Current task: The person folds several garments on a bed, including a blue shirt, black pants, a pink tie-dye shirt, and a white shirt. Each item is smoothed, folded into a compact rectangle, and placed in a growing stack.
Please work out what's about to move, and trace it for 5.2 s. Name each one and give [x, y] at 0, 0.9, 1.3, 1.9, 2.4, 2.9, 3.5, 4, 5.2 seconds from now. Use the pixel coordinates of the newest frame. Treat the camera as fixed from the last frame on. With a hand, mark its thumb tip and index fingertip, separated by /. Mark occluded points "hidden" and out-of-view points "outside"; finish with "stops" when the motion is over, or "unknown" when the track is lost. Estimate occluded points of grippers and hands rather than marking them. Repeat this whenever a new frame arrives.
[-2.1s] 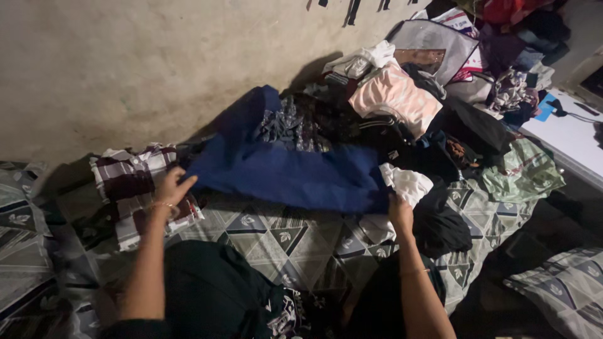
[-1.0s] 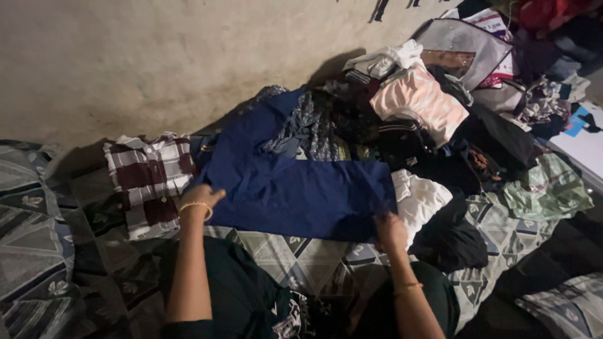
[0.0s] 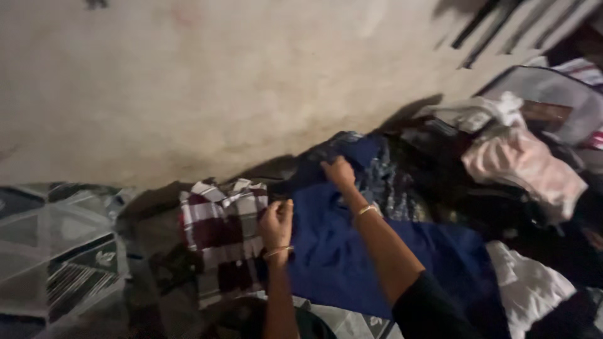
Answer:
left hand: [290, 200]/[284, 204] [301, 267]/[295, 261] [306, 254]/[293, 264] [310, 277]/[297, 292] [320, 273]/[320, 259] [314, 263]/[309, 255] [261, 264]/[255, 250] [334, 238]/[332, 228] [303, 193]/[298, 191]
right hand: [322, 162]/[336, 160] [424, 261]/[424, 266] [404, 275]/[402, 269] [408, 281]/[421, 273] [359, 296]/[371, 269] [434, 318]/[451, 290] [464, 325]/[453, 314] [371, 283]/[378, 261] [466, 251]/[465, 244]

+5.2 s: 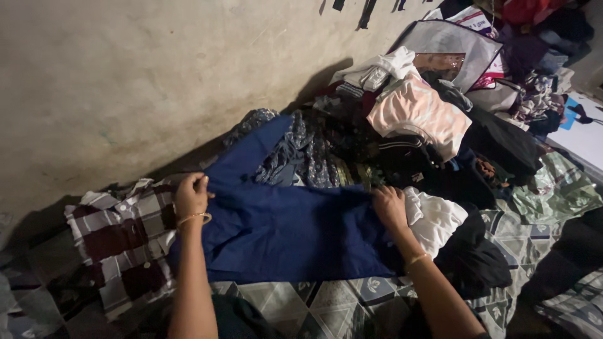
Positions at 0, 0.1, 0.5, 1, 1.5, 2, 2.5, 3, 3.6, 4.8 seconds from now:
navy blue long-sleeved shirt: [287, 231] [288, 233] [286, 246] [290, 244] [291, 246] [289, 244] [288, 245] [294, 248] [305, 245] [300, 245]
left hand: [206, 178]/[203, 178] [204, 182]/[203, 178] [206, 222]/[196, 224] [203, 222]/[195, 224] [196, 226]/[196, 223] [194, 228]/[196, 224] [197, 228]/[199, 224] [202, 232]/[201, 227] [298, 234]/[294, 214] [296, 234]/[290, 220]
right hand: [374, 198]/[372, 192] [380, 205]/[380, 200] [383, 236]/[378, 230] [365, 211]/[371, 209] [360, 202]/[357, 207] [365, 207]/[359, 206] [397, 188]/[387, 197] [406, 221]/[409, 220] [379, 209]/[390, 201] [420, 206]/[415, 203]

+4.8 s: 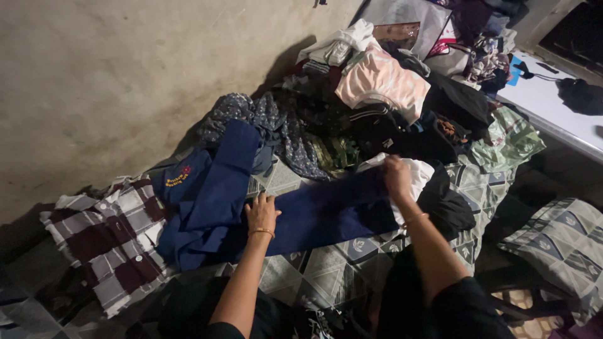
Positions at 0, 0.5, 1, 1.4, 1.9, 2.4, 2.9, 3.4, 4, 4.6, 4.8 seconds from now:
navy blue long-sleeved shirt: [285, 220] [290, 218] [270, 222] [268, 222] [264, 222] [271, 215] [277, 218] [277, 216] [271, 220] [281, 216] [282, 216]
left hand: [279, 211]/[271, 199] [290, 215]/[282, 192] [254, 194]/[244, 188] [217, 196]/[205, 204] [221, 200]/[216, 212] [218, 203]/[210, 203] [218, 217]/[208, 201] [220, 214]/[214, 211] [162, 198]/[155, 207] [182, 197]/[175, 182] [185, 205]/[173, 189]
right hand: [391, 167]/[386, 164] [352, 199]/[349, 188] [315, 184]/[319, 176] [248, 152]/[252, 141] [239, 131]/[244, 117] [299, 175]/[290, 168] [304, 184]/[307, 181] [309, 189]/[316, 189] [325, 186]/[333, 184] [338, 188]/[341, 175] [339, 188]/[342, 174]

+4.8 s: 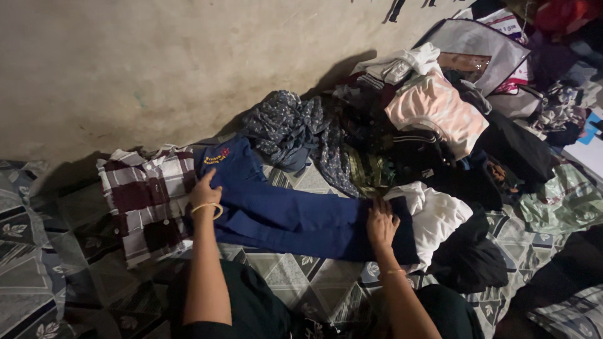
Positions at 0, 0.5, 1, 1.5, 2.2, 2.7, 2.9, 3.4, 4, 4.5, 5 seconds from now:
navy blue long-sleeved shirt: [306, 222] [299, 223] [305, 226] [303, 221] [299, 222] [299, 224] [295, 219] [298, 223] [293, 227] [296, 229] [299, 228]
left hand: [220, 188]/[213, 171] [288, 206]/[286, 204] [273, 211]/[267, 203] [253, 192]/[250, 188] [286, 190]/[299, 201] [298, 211]/[295, 202] [291, 201]/[289, 195] [300, 212]/[291, 209] [301, 208]/[284, 199] [305, 207]/[296, 198] [302, 201]/[297, 198]
right hand: [370, 209]/[376, 196] [308, 228]/[317, 208] [392, 227]/[409, 217] [396, 207]/[410, 216] [318, 192]/[324, 192] [319, 211]/[323, 204] [320, 222]/[320, 213] [316, 230]/[316, 218] [309, 202]/[310, 192] [303, 190]/[304, 180] [308, 189]/[307, 189]

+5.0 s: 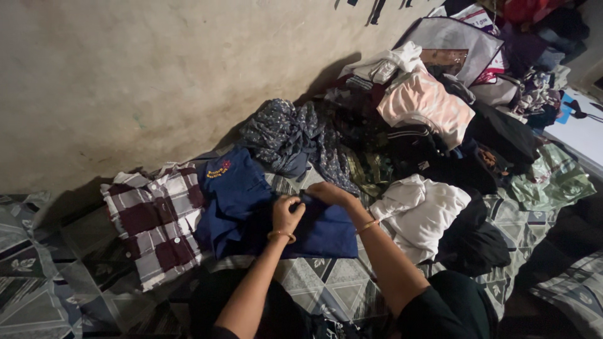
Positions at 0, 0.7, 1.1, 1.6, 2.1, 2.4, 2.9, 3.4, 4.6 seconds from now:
navy blue long-sleeved shirt: [303, 231] [292, 229] [279, 222] [295, 227] [295, 222] [297, 224] [286, 223] [314, 230] [309, 235]
left hand: [303, 205]/[298, 202] [294, 212]/[282, 197] [314, 228]/[311, 205] [299, 215]/[282, 204] [299, 230]/[281, 210] [287, 218]/[282, 208] [331, 233]/[320, 206] [248, 216]/[229, 209] [288, 216]/[280, 217]
right hand: [308, 192]/[306, 192] [298, 217]/[297, 198] [327, 213]/[330, 199] [355, 219]/[359, 217] [351, 221]/[355, 217] [350, 220]/[355, 216] [345, 213]/[352, 223] [379, 214]/[381, 216] [303, 225]/[314, 208]

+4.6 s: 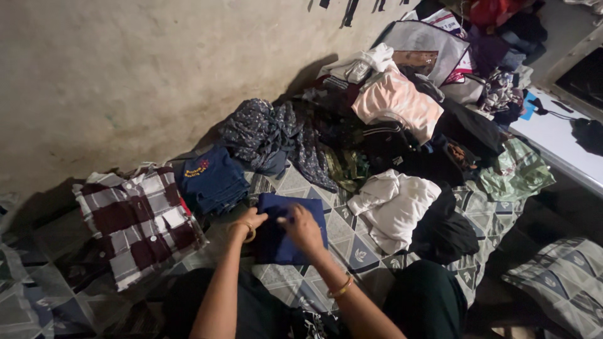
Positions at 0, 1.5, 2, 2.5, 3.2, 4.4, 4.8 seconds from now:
navy blue long-sleeved shirt: [287, 231] [295, 233] [292, 230] [291, 210] [299, 224] [314, 237] [315, 226]
left hand: [268, 214]/[260, 215] [276, 217]/[249, 204] [273, 215]/[258, 204] [320, 201]/[318, 198] [287, 194]/[266, 198] [317, 261]/[316, 271] [311, 232]/[310, 229]
right hand: [280, 221]/[291, 204] [331, 232]/[335, 232] [363, 224]/[370, 212] [365, 213]/[366, 210] [379, 205]/[379, 201] [370, 213]/[371, 211] [369, 212]/[370, 210]

